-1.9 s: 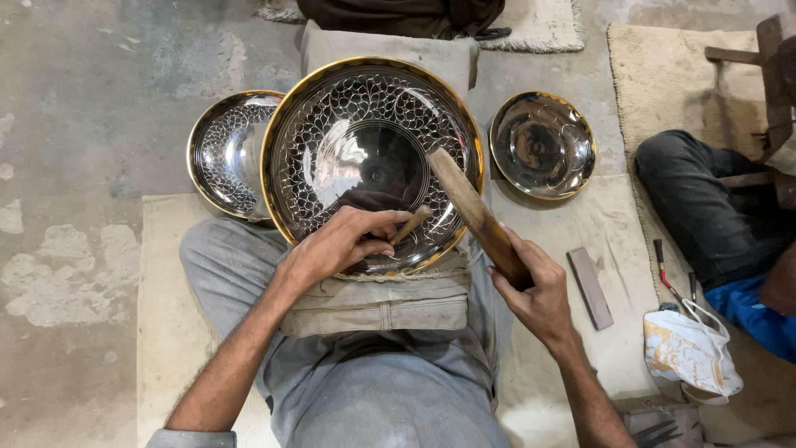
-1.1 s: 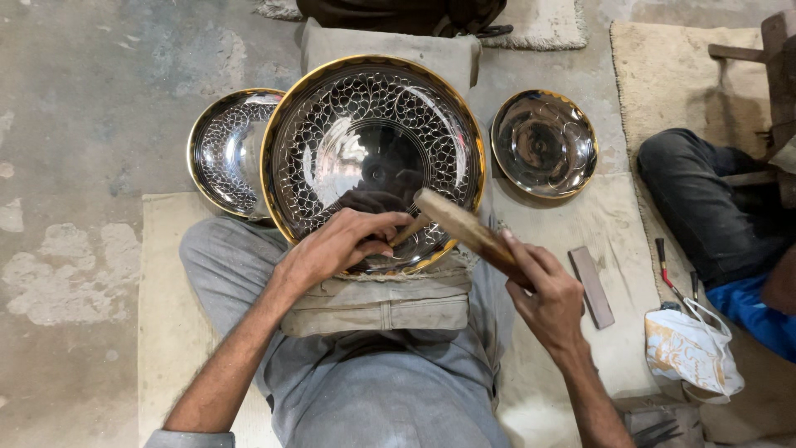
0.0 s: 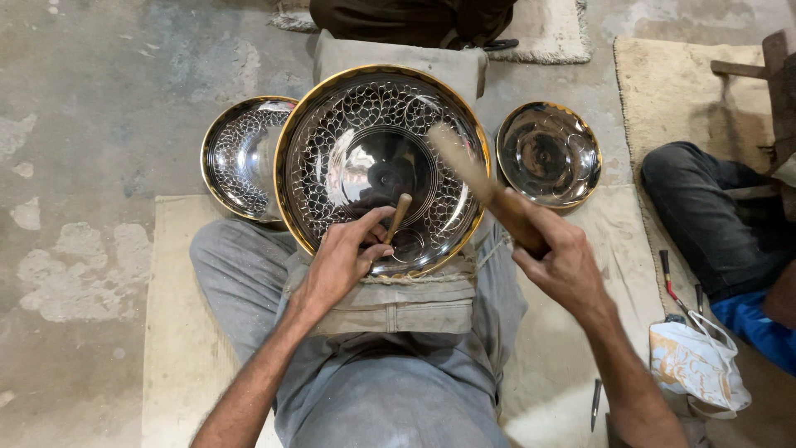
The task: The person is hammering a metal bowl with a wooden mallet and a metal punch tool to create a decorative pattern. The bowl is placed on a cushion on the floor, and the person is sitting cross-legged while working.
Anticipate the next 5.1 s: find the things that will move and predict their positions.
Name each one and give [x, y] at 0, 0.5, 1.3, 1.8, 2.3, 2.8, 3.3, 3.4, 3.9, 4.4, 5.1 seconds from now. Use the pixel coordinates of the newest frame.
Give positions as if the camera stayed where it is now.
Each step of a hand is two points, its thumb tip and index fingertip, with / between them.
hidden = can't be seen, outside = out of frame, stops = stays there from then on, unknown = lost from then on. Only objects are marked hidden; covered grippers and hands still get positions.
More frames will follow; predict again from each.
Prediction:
long wooden mallet: [495, 199] [499, 206] [438, 155] [479, 168] [490, 178] [517, 216] [515, 267] [491, 260] [482, 203] [434, 163] [468, 181]
small metal punch: [397, 219] [358, 221] [364, 220] [379, 217] [392, 216] [409, 225] [421, 243] [416, 233] [355, 217] [355, 218] [370, 216]
left hand: [391, 251]/[393, 209] [380, 241]/[355, 209] [384, 242]/[360, 212] [385, 243]/[374, 205] [393, 249]/[387, 210] [397, 253]/[406, 213] [400, 263]/[423, 227] [393, 255]/[413, 216] [375, 239]/[350, 205] [373, 244]/[348, 212] [379, 241]/[366, 207]
right hand: [515, 247]/[512, 188] [517, 219]/[475, 185] [482, 183]/[444, 131] [516, 206]/[494, 148] [517, 222]/[511, 164] [520, 265]/[533, 212] [500, 302]/[516, 261] [514, 303]/[514, 256] [505, 228]/[485, 181] [475, 182]/[436, 143] [482, 195]/[455, 161]

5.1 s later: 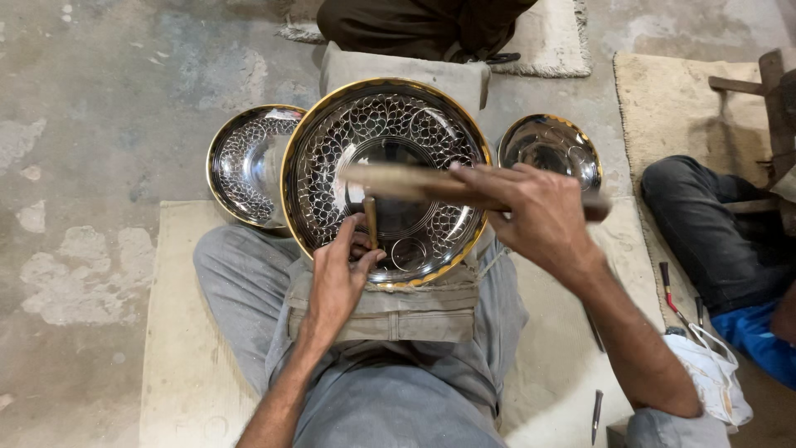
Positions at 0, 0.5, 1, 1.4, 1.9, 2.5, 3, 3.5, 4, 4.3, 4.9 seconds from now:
long wooden mallet: [470, 190] [489, 213] [517, 255] [497, 278] [507, 240] [491, 205] [454, 163] [427, 156] [473, 184] [475, 175] [495, 221]
small metal punch: [372, 224] [388, 225] [412, 252] [414, 255] [404, 235] [391, 225] [366, 220] [353, 226] [371, 226] [377, 223] [405, 227]
left hand: [381, 249]/[368, 215] [387, 250]/[387, 212] [383, 270]/[417, 237] [383, 270]/[410, 239] [388, 258]/[403, 219] [383, 253]/[388, 214] [374, 248]/[362, 212] [374, 247]/[349, 218] [385, 247]/[372, 215] [383, 252]/[373, 214] [394, 254]/[405, 213]
right hand: [484, 205]/[457, 171] [511, 238]/[484, 189] [505, 293]/[531, 253] [501, 307]/[516, 270] [511, 277]/[519, 229] [514, 238]/[502, 186] [488, 193]/[467, 147] [472, 182]/[430, 132] [490, 198]/[446, 159] [506, 202]/[477, 151] [514, 263]/[524, 218]

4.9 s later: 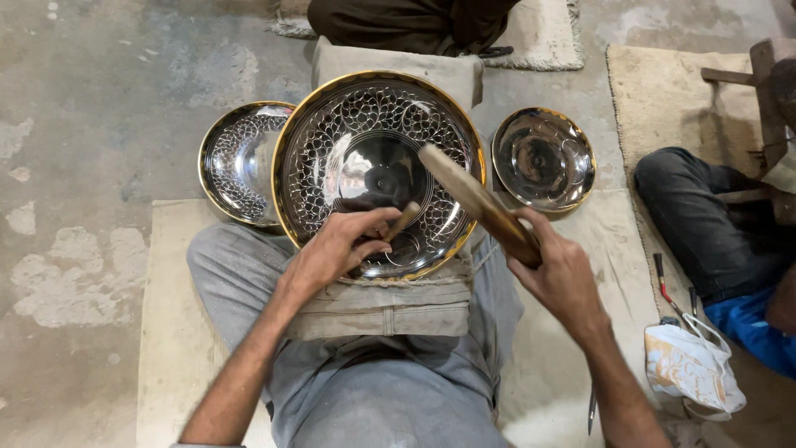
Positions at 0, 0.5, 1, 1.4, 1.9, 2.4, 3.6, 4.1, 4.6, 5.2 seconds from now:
long wooden mallet: [490, 215] [514, 263] [506, 257] [484, 210] [482, 193] [490, 199] [477, 188] [490, 216] [492, 244] [482, 260]
small metal punch: [400, 223] [415, 245] [408, 237] [390, 218] [375, 216] [370, 219] [369, 221] [389, 222] [401, 226] [409, 243]
left hand: [389, 250]/[400, 209] [391, 260]/[416, 233] [389, 257]/[408, 219] [383, 247]/[388, 208] [380, 244]/[369, 207] [379, 241]/[365, 208] [376, 242]/[364, 208] [387, 249]/[384, 209] [390, 255]/[399, 214] [383, 258]/[416, 224]
right hand: [510, 256]/[519, 212] [502, 294]/[529, 255] [500, 288]/[519, 243] [508, 252]/[502, 195] [503, 207]/[476, 170] [510, 211]/[469, 173] [490, 192]/[443, 168] [504, 234]/[477, 195] [511, 274]/[495, 221] [508, 288]/[508, 256]

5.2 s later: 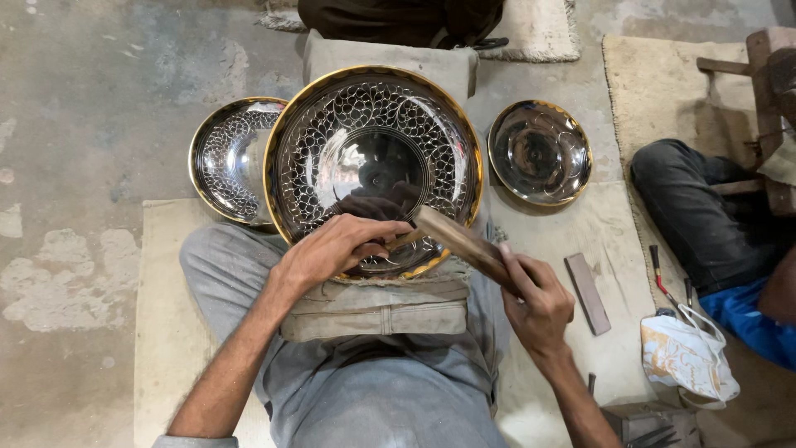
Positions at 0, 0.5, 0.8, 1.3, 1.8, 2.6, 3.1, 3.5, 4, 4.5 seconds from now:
long wooden mallet: [479, 255] [488, 324] [428, 351] [440, 366] [440, 366] [438, 367] [439, 361] [544, 303] [513, 294] [530, 296]
small metal punch: [405, 239] [315, 207] [261, 231] [287, 232] [294, 232] [387, 204] [430, 229] [440, 247] stops
left hand: [380, 255]/[413, 220] [330, 226]/[324, 185] [281, 254]/[261, 218] [301, 257]/[284, 218] [308, 258]/[292, 221] [391, 240]/[386, 196] [411, 250]/[433, 214] [414, 260]/[447, 234] [416, 264]/[450, 247] [412, 263]/[438, 240]
right hand: [506, 281]/[505, 250] [488, 344]/[465, 309] [451, 372]/[429, 338] [453, 235]/[458, 242] [392, 294]/[410, 241] [453, 360]/[462, 355] [466, 382]/[475, 364] [510, 330]/[522, 327] [511, 313]/[528, 299] [510, 308]/[526, 296]

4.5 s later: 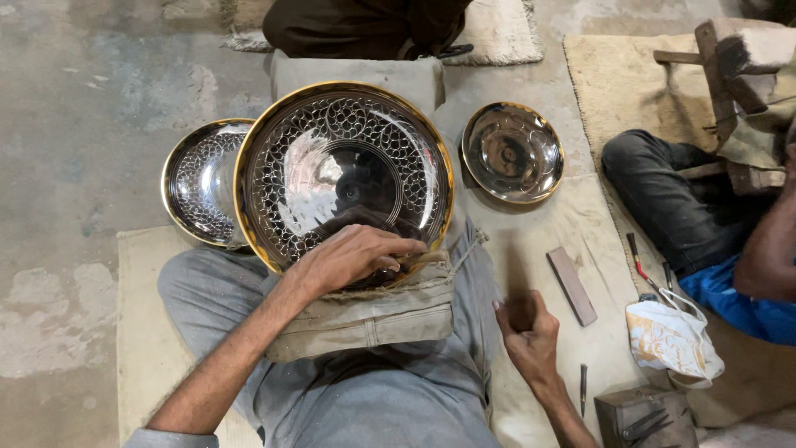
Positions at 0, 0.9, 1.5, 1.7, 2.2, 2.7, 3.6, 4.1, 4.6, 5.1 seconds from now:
long wooden mallet: [517, 294] [520, 230] [490, 222] [473, 206] [471, 182] [488, 197] [494, 256] [487, 263] [484, 263] [502, 239]
small metal punch: [424, 259] [404, 235] [372, 226] [364, 226] [365, 229] [385, 225] [416, 245] [415, 257] [415, 258] [360, 229]
left hand: [398, 272]/[422, 246] [390, 259]/[402, 220] [382, 244]/[370, 214] [379, 247]/[364, 218] [382, 248]/[363, 221] [387, 252]/[379, 217] [397, 265]/[415, 230] [396, 270]/[417, 239] [391, 273]/[416, 242] [376, 251]/[359, 217]
right hand: [499, 307]/[513, 294] [502, 261]/[509, 235] [501, 259]/[509, 219] [508, 240]/[494, 189] [476, 191]/[437, 155] [505, 210]/[471, 166] [513, 278]/[511, 233] [505, 280]/[509, 254] [507, 286]/[510, 263] [504, 270]/[511, 231]

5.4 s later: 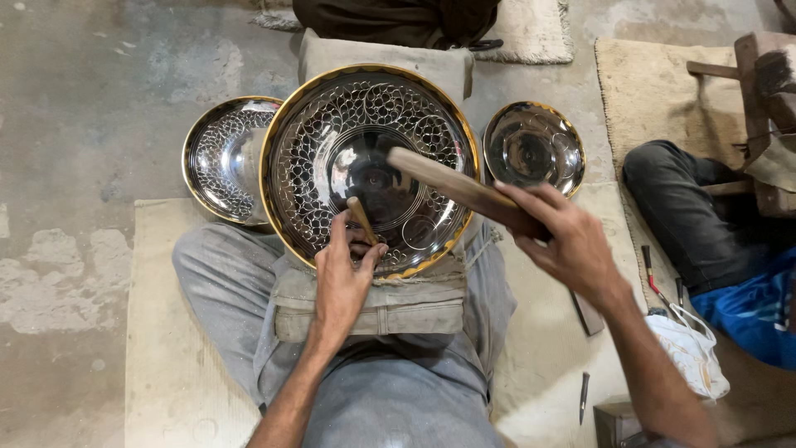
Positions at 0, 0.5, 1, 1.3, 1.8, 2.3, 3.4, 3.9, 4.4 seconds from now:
long wooden mallet: [490, 203] [447, 160] [436, 152] [459, 165] [464, 164] [481, 170] [504, 257] [547, 221] [490, 193]
small metal punch: [363, 221] [361, 225] [361, 224] [360, 224] [360, 228] [375, 219] [425, 243] [402, 216] [410, 220]
left hand: [381, 244]/[358, 208] [382, 246]/[356, 214] [383, 245]/[357, 216] [385, 242]/[355, 218] [385, 244]/[356, 226] [390, 244]/[373, 210] [405, 263]/[424, 227] [397, 243]/[398, 202] [398, 244]/[405, 206]
right hand: [515, 236]/[500, 184] [471, 181]/[434, 149] [463, 162]/[425, 148] [470, 171]/[434, 147] [460, 163]/[419, 144] [485, 175]/[448, 151] [498, 276]/[507, 231] [448, 284]/[456, 258] [502, 241]/[507, 181]

